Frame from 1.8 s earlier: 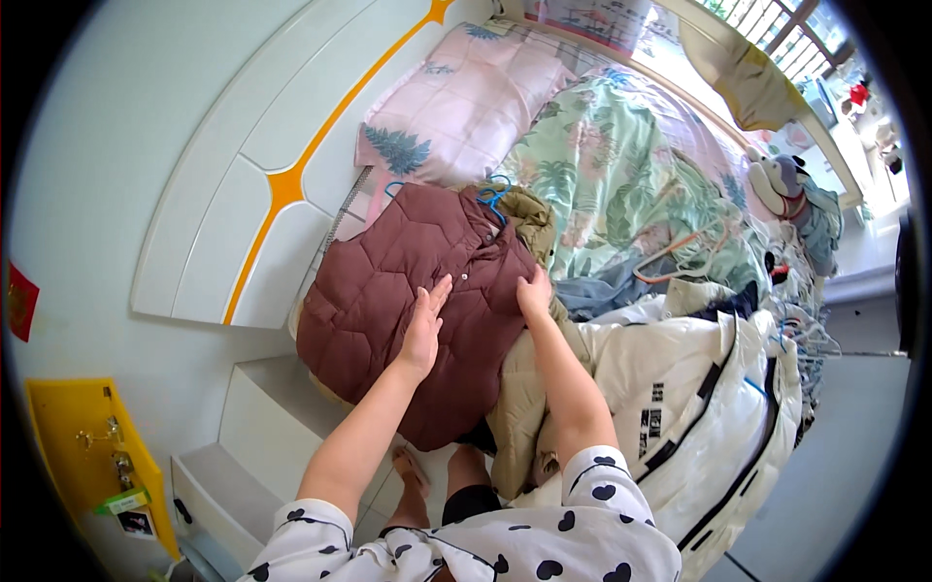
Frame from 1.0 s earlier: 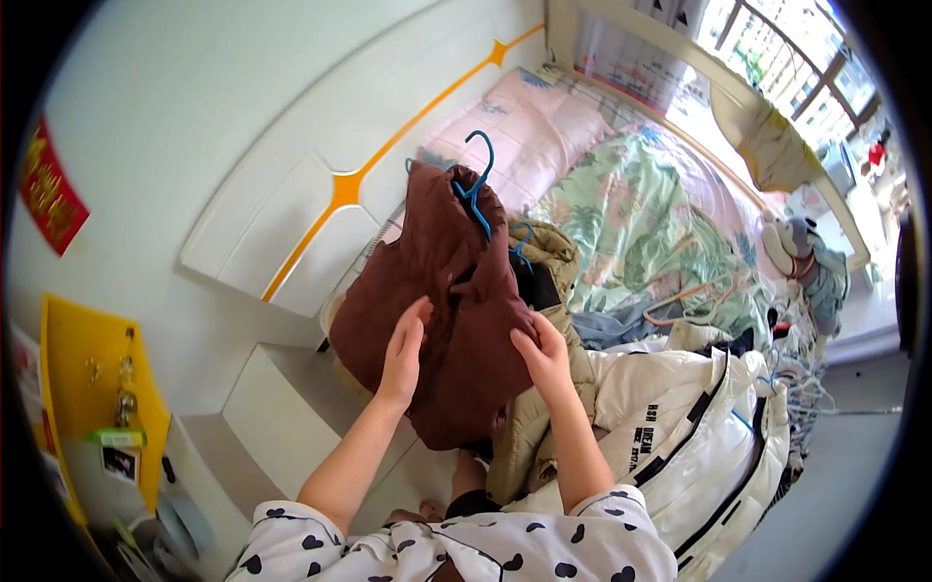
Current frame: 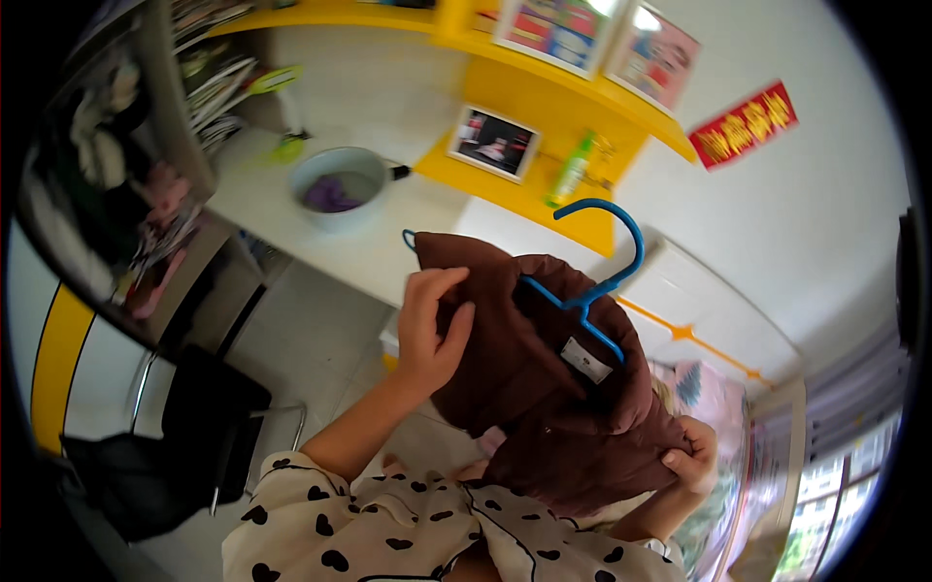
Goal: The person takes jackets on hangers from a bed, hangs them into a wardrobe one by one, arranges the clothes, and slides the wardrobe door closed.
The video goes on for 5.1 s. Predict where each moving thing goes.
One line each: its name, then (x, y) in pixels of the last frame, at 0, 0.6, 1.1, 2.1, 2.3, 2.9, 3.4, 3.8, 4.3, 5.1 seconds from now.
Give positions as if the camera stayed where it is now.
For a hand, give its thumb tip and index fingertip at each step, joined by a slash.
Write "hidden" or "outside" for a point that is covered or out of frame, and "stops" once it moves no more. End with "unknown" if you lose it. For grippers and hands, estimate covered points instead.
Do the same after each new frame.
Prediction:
maroon puffer vest on blue hanger: (546, 386) (248, 258) (207, 226) (117, 113) (112, 110) (95, 134) (102, 121) (104, 126) (98, 144) (100, 144)
left hand: (462, 307)/(455, 275) (198, 252)/(192, 232) (154, 217)/(150, 205) (113, 122)/(105, 114) (89, 112)/(85, 107) (76, 117)/(84, 108) (85, 115)/(79, 105) (86, 117)/(80, 110) (85, 142)/(87, 135) (89, 148)/(81, 147)
right hand: (661, 456)/(651, 429) (447, 273)/(422, 266) (260, 239)/(244, 223) (128, 101)/(124, 99) (111, 109)/(105, 107) (90, 110)/(83, 104) (89, 96)/(87, 92) (82, 100)/(81, 98) (104, 127)/(106, 119) (104, 123)/(102, 125)

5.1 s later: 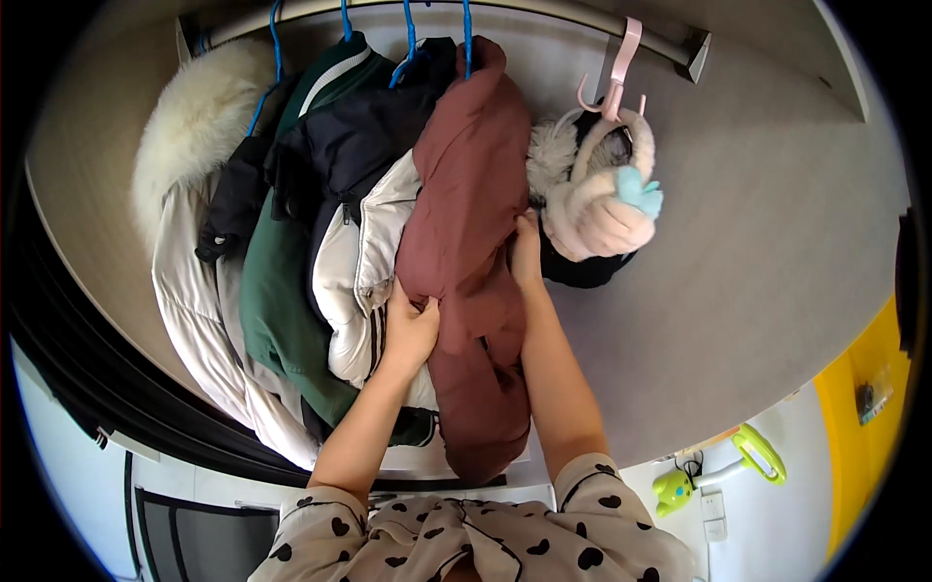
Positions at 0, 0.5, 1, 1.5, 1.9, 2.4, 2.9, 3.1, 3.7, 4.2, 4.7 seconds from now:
maroon puffer vest on blue hanger: (469, 255) (477, 243) (468, 259) (474, 239) (476, 251) (463, 255) (474, 296) stops
left hand: (439, 289)/(420, 251) (454, 298)/(433, 256) (450, 306)/(430, 260) (480, 422)/(436, 368) (454, 404)/(427, 363) (486, 477)/(484, 445) (546, 488)/(590, 443) (639, 575)/(681, 534) unknown
right hand: (502, 213)/(492, 202) (478, 125)/(473, 111) (498, 245)/(483, 236) (455, 303)/(447, 292) (505, 370)/(510, 350) (487, 387)/(490, 371) unknown

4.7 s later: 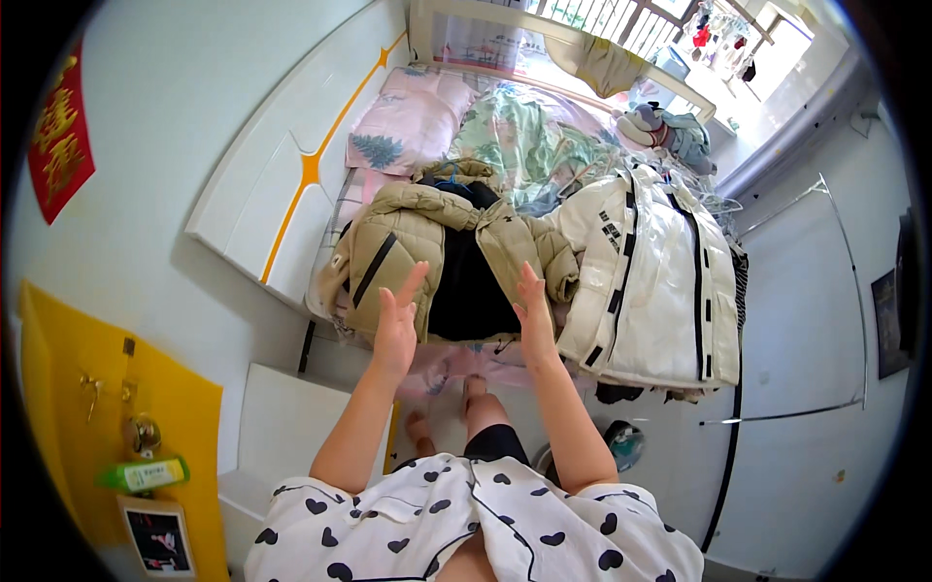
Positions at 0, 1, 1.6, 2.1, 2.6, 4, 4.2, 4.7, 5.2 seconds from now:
khaki puffer jacket on blue hanger: (451, 259) (441, 272) (454, 228) (442, 214) (502, 400) outside outside outside outside
left hand: (373, 289)/(416, 265) (449, 191)/(460, 199) (438, 180)/(436, 180) (408, 221)/(334, 228) (556, 519)/(507, 537) outside outside outside outside
right hand: (537, 277)/(520, 262) (484, 229)/(492, 222) (503, 194)/(493, 192) (564, 237)/(534, 208) (667, 345)/(619, 311) outside (588, 580)/outside outside unknown

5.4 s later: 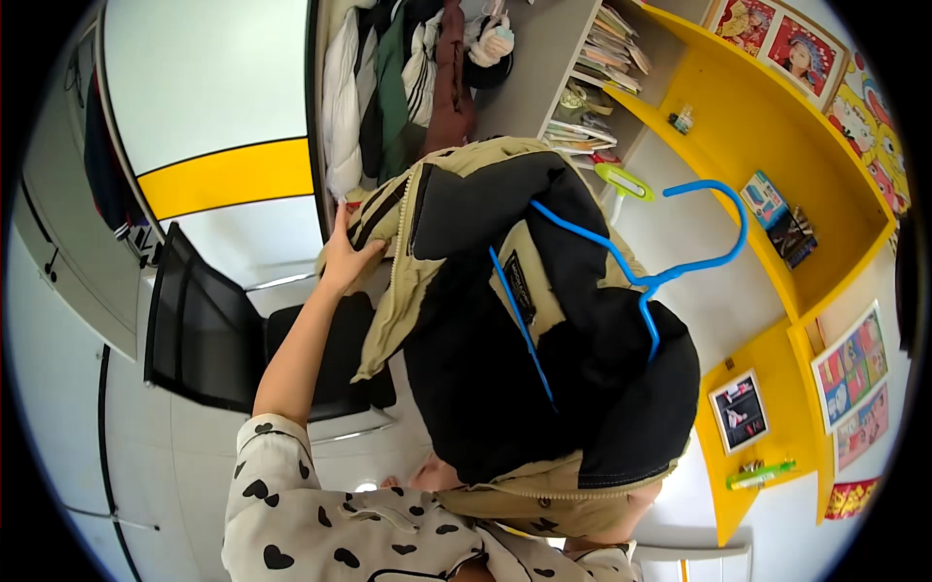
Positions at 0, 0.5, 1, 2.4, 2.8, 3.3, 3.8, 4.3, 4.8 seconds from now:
khaki puffer jacket on blue hanger: (532, 335) (513, 221) (504, 152) (502, 95) (505, 98) (495, 86) (486, 67) (481, 61) (489, 68)
pink hook hanger with fluffy earmuffs: (492, 39) (492, 39) (492, 39) (492, 39) (492, 39) (473, 32) (456, 33) (457, 22) (462, 27)
left hand: (370, 244)/(340, 205) (451, 235)/(444, 224) (462, 166)/(468, 161) (472, 110)/(478, 92) (490, 49)/(495, 46) (510, 22)/(493, 20) (477, 15)/(464, 7) (487, 22)/(486, 19) (487, 25)/(485, 23)

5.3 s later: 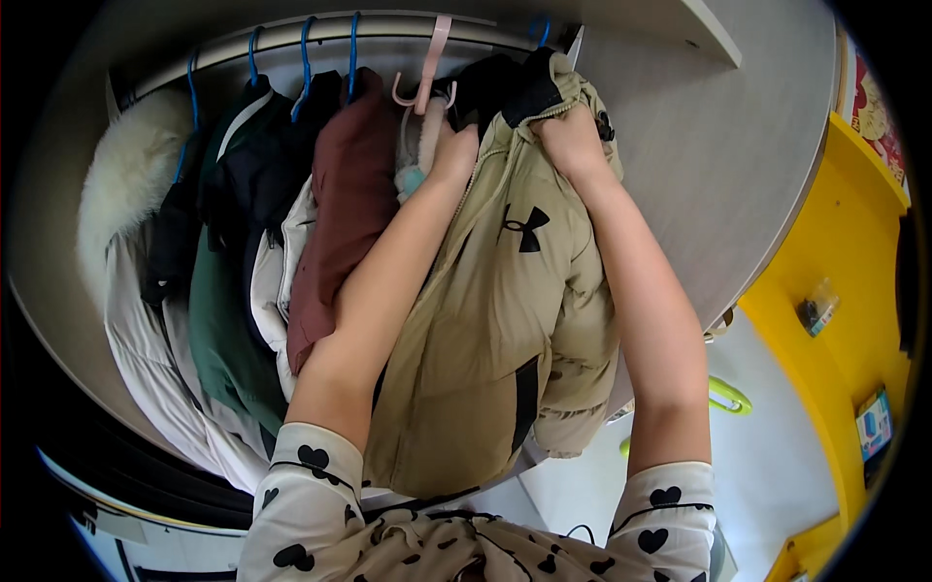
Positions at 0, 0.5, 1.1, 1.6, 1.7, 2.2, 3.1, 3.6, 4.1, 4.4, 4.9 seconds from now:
khaki puffer jacket on blue hanger: (502, 276) (500, 275) (506, 289) (517, 301) (520, 298) (531, 274) (534, 268) (543, 267) (547, 270) (532, 290) (523, 306)
pink hook hanger with fluffy earmuffs: (419, 148) (440, 173) stops
left hand: (469, 123)/(442, 95) (497, 124)/(473, 96) (506, 166)/(477, 127) (495, 197)/(485, 148) (502, 180)/(492, 140) (481, 164)/(459, 130) (496, 254)/(483, 220) (478, 279)/(462, 252) (462, 280)/(456, 268) (504, 333)/(492, 286) (483, 337)/(488, 305)
right hand: (531, 121)/(532, 109) (529, 118)/(527, 100) (509, 146)/(512, 132) (533, 182)/(550, 170) (540, 188)/(553, 175) (519, 213)/(513, 170) (494, 252)/(490, 222) (462, 281)/(465, 266) (525, 418)/(507, 390) (579, 419)/(617, 383) (459, 406)/(514, 372)

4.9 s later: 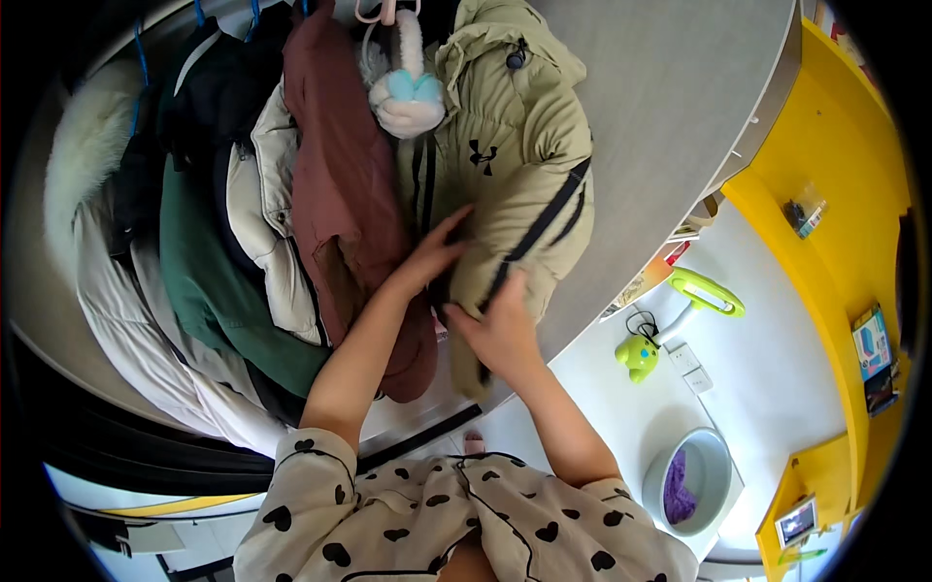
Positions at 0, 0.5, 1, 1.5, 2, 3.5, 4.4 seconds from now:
khaki puffer jacket on blue hanger: (502, 189) (492, 158) (479, 147) (487, 160) (467, 163) (489, 212) (489, 212)
left hand: (465, 240)/(467, 210) (433, 238)/(420, 219) (434, 238)/(412, 216) (428, 237)/(402, 224) (429, 273)/(408, 254) (208, 488)/(170, 490) (249, 468)/(205, 462)
right hand: (449, 311)/(501, 270) (448, 252)/(456, 212) (447, 222)/(484, 179) (490, 285)/(544, 253) (454, 259)/(472, 250) (341, 388)/(372, 328) (289, 454)/(266, 416)

